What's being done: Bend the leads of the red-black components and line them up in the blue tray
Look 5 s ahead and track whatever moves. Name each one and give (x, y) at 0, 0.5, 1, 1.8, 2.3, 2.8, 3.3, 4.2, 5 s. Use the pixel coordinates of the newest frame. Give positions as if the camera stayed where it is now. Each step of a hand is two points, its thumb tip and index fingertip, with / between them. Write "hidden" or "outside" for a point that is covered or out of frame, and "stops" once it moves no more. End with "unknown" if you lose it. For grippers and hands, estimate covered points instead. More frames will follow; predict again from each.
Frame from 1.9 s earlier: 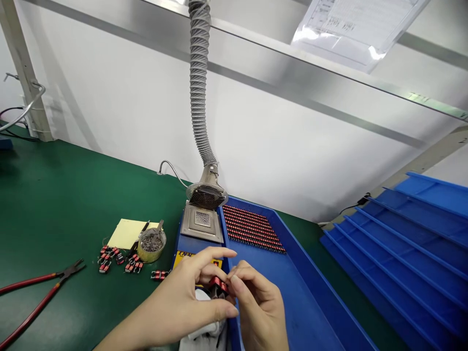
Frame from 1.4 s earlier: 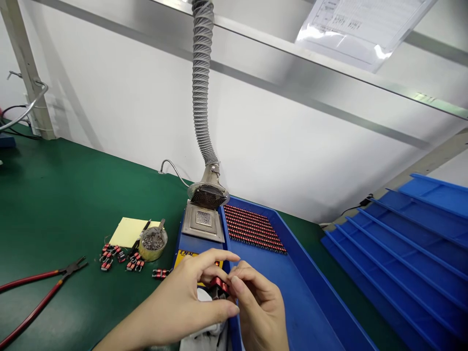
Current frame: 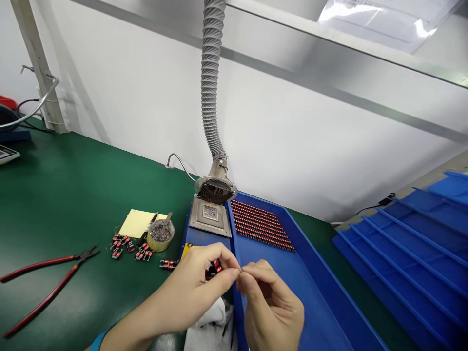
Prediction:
red-black component with wire leads: (214, 267) (213, 272) (214, 279) hidden hidden (219, 285) (219, 286) hidden (222, 259)
left hand: (238, 267)/(239, 283) (236, 268)/(236, 284) (235, 272)/(238, 286) (238, 279)/(242, 294) (241, 282)/(245, 298) (242, 280)/(245, 295) (241, 276)/(244, 291) (240, 281)/(247, 298) (238, 268)/(241, 241)
right hand: (239, 270)/(238, 274) (243, 280)/(240, 271) (243, 281)/(243, 275) (260, 274)/(252, 309) (250, 273)/(243, 301) (246, 286)/(246, 287) (247, 284)/(249, 282) (270, 279)/(256, 314) (258, 271)/(256, 285)

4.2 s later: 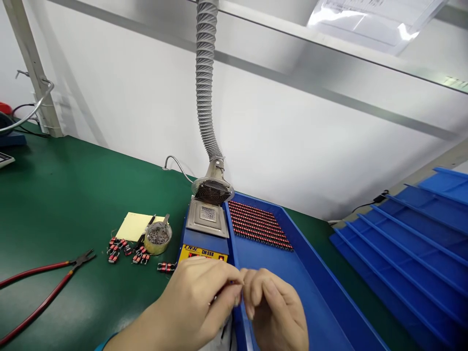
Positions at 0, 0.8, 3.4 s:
red-black component with wire leads: hidden (216, 259) (218, 202)
left hand: (234, 280)/(240, 298) (231, 267)/(235, 240) unknown
right hand: (263, 278)/(250, 313) (252, 270)/(250, 284) (211, 202)/(211, 202)

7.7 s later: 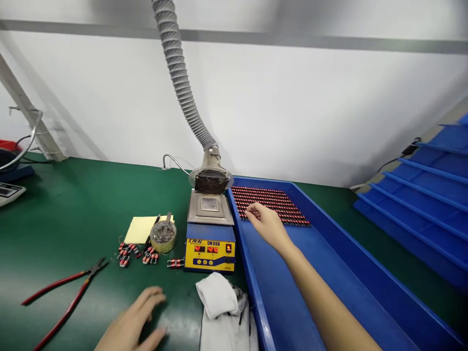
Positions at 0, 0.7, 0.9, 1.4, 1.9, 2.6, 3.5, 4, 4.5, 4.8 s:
red-black component with wire leads: (172, 263) (161, 274) (197, 244) (228, 244) (208, 248) (221, 261) (221, 265) (214, 257) (199, 258) (198, 257)
right hand: (242, 211)/(243, 213) (259, 242)/(254, 261) (243, 249)/(232, 248) (232, 246)/(234, 236) (212, 250)/(215, 240) (240, 253)/(230, 243) (229, 250)/(226, 268) (231, 249)/(226, 265) (222, 253)/(222, 259) (222, 253)/(224, 262)

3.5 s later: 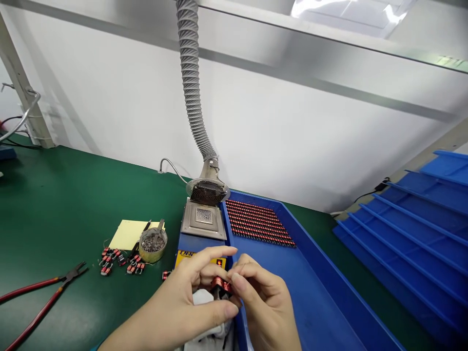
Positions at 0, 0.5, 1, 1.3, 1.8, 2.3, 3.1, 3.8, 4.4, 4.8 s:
red-black component with wire leads: (222, 286) (215, 276) (199, 276) (198, 275) (198, 280) (198, 292) stops
left hand: (235, 307)/(234, 252) (226, 282)/(236, 261) (223, 271)/(222, 287) (223, 268)/(223, 284) (221, 273)/(222, 288) (221, 278)/(225, 293) (218, 282)/(224, 296) (218, 275)/(223, 293) stops
right hand: (232, 271)/(227, 289) (234, 269)/(227, 286) (223, 272)/(223, 279) (224, 273)/(225, 283) (233, 283)/(228, 274) (232, 283)/(226, 280) (243, 271)/(238, 307) (235, 282)/(231, 290) (230, 284)/(225, 286) (229, 283)/(227, 282)

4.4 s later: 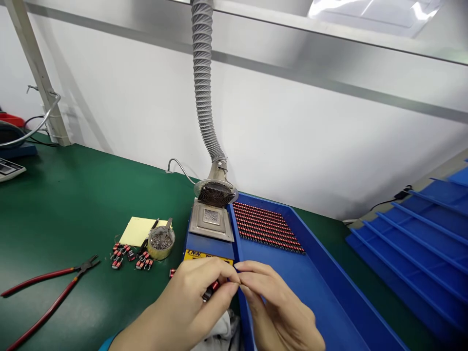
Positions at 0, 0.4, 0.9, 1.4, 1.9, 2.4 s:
red-black component with wire leads: (211, 290) (211, 288) (211, 289) (215, 266) (221, 259) (207, 271)
left hand: (233, 277)/(238, 294) (232, 277)/(236, 294) (235, 282)/(236, 301) (232, 275)/(237, 256) (233, 263)/(235, 246) (186, 217)/(185, 224)
right hand: (241, 285)/(238, 287) (240, 284)/(240, 283) (244, 289)/(242, 291) (261, 273)/(258, 288) (229, 265)/(227, 255) (212, 271)/(213, 268)

